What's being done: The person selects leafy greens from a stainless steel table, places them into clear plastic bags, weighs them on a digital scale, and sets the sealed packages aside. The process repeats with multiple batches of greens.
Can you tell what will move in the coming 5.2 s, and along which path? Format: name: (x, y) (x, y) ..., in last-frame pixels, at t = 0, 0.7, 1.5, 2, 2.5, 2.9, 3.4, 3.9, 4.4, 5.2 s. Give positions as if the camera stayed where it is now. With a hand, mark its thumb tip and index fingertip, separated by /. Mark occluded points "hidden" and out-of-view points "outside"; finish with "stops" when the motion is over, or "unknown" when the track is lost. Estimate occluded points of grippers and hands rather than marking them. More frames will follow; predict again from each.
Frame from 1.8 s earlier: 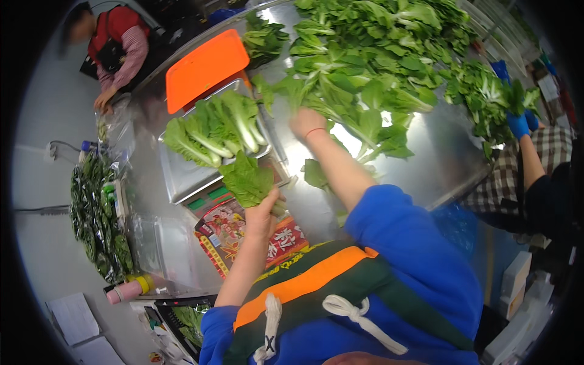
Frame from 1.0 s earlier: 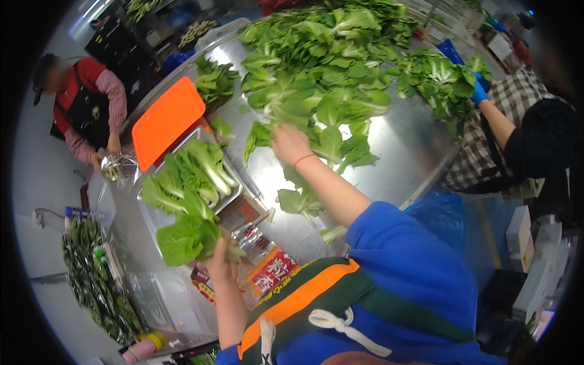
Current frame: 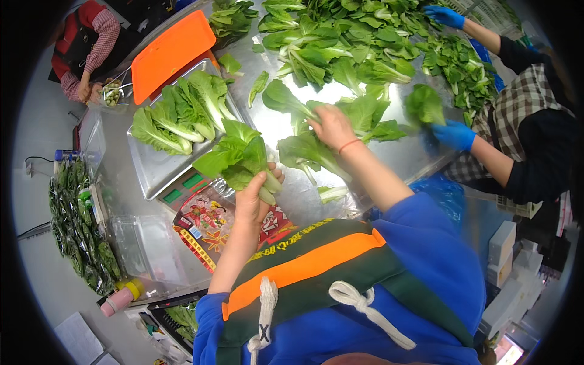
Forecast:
bunch of bok choy: (239, 160) (241, 151) (218, 167) (232, 158) (229, 150) (225, 148) (243, 140) (220, 151) (210, 169) (202, 104)
single bok choy: hidden hidden (307, 71) (309, 95) hidden hidden hidden hidden hidden hidden
left hand: (265, 174)/(265, 162) (264, 166)/(270, 159) (244, 181)/(251, 179) (256, 176)/(259, 169) (251, 160)/(250, 146) (251, 163)/(253, 150) (267, 167)/(258, 147) (238, 174)/(239, 158) (232, 198)/(226, 178) (174, 128)/(151, 127)
right hand: (309, 125)/(314, 122) (310, 137)/(310, 124) (333, 67)/(322, 55) (319, 117)/(329, 112) (302, 166)/(303, 153) (296, 139)/(290, 146) (280, 175)/(275, 149) (316, 145)/(311, 141) (278, 177)/(276, 171) (216, 91)/(230, 64)

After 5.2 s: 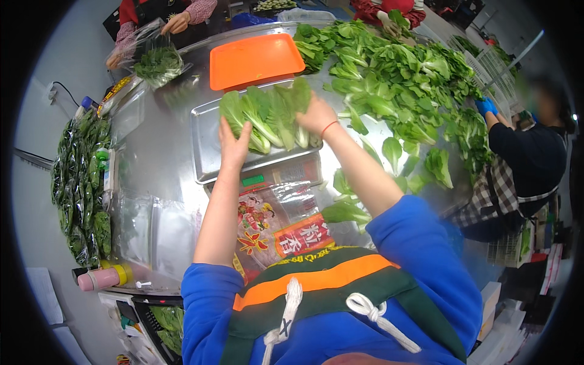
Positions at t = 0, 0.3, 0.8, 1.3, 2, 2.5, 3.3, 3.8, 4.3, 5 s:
bunch of bok choy: (272, 116) (265, 119) (256, 124) (257, 124) (250, 124) (280, 198) (256, 194) (297, 221) (284, 227) (286, 231)
red printed plastic wrapper: (278, 226) (278, 226) (278, 226) (291, 222) (297, 246) (297, 246) (297, 246) (305, 229) (299, 226) (294, 241)
left hand: (249, 124)/(220, 116) (248, 120)/(224, 109) (231, 138)/(210, 125) (299, 238)/(290, 223) (225, 138)/(223, 141) (284, 221)/(273, 192) (271, 236)/(258, 206) (271, 234)/(273, 212) (266, 267)/(272, 245) (284, 247)/(279, 243)
right hand: (301, 109)/(315, 91) (276, 115)/(286, 99) (281, 122)/(298, 97) (358, 196)/(357, 180) (270, 125)/(288, 114) (288, 216)/(276, 191) (272, 240)/(261, 221) (324, 218)/(317, 202) (289, 244)/(281, 202) (281, 233)/(293, 217)

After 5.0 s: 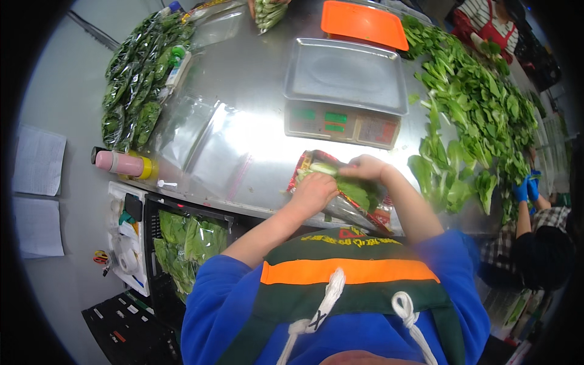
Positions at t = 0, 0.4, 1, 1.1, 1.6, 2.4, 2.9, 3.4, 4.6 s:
bunch of bok choy: (339, 182) (320, 178) (322, 178) (321, 178) (321, 177) (285, 150) (285, 142) (284, 160) (360, 157)
red printed plastic wrapper: (345, 193) (336, 186) (336, 187) (337, 186) (335, 185) (297, 168) (304, 153) (310, 170) (462, 112)
clear plastic bag: (224, 151) (223, 153) (230, 148) (231, 147) (230, 146) (240, 160) (277, 160) (290, 169) (362, 159)
left hand: (335, 194)/(332, 189) (265, 155)/(262, 147) (234, 163)/(230, 158) (233, 161)/(230, 158) (225, 157)/(224, 156) (315, 172)/(320, 165) (312, 198)/(311, 198) (346, 218)/(346, 216) (295, 120)/(318, 135)
right hand: (340, 179)/(351, 172) (338, 208)/(346, 173) (339, 207)/(346, 172) (340, 207)/(346, 172) (340, 205)/(345, 171) (306, 177)/(310, 159) (305, 172)/(307, 148) (309, 179)/(292, 160) (487, 160)/(496, 154)

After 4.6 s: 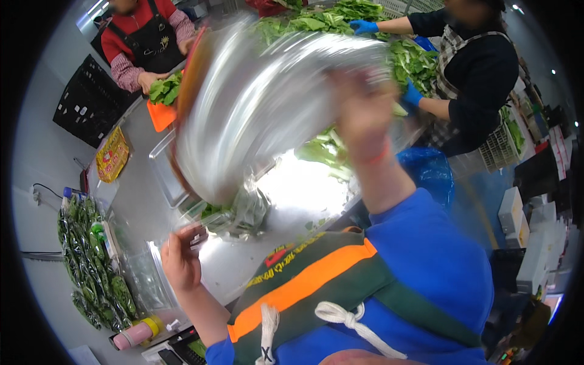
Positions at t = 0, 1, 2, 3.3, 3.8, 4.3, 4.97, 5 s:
bunch of bok choy: (233, 212) (168, 141) (191, 161) (244, 230) (248, 227) (223, 278) (212, 356) (212, 356)
red printed plastic wrapper: (255, 105) (299, 124) stops
clear plastic bag: (235, 212) (183, 151) (202, 177) (244, 230) (249, 229) (223, 278) (212, 356) (212, 356)
left hand: (172, 235)/(193, 229) (190, 213)/(200, 201) (231, 243)/(245, 243) (226, 257)/(231, 255) (260, 220)/(242, 204) (225, 292)/(227, 272) (170, 348)/(175, 364) (168, 345)/(173, 363)
right hand: (308, 113)/(309, 99) (256, 121)/(243, 122) (246, 245)/(243, 243) (278, 204)/(282, 215) (280, 199)/(259, 199) (244, 258)/(248, 261) (241, 288)/(241, 283) (242, 286)/(242, 281)

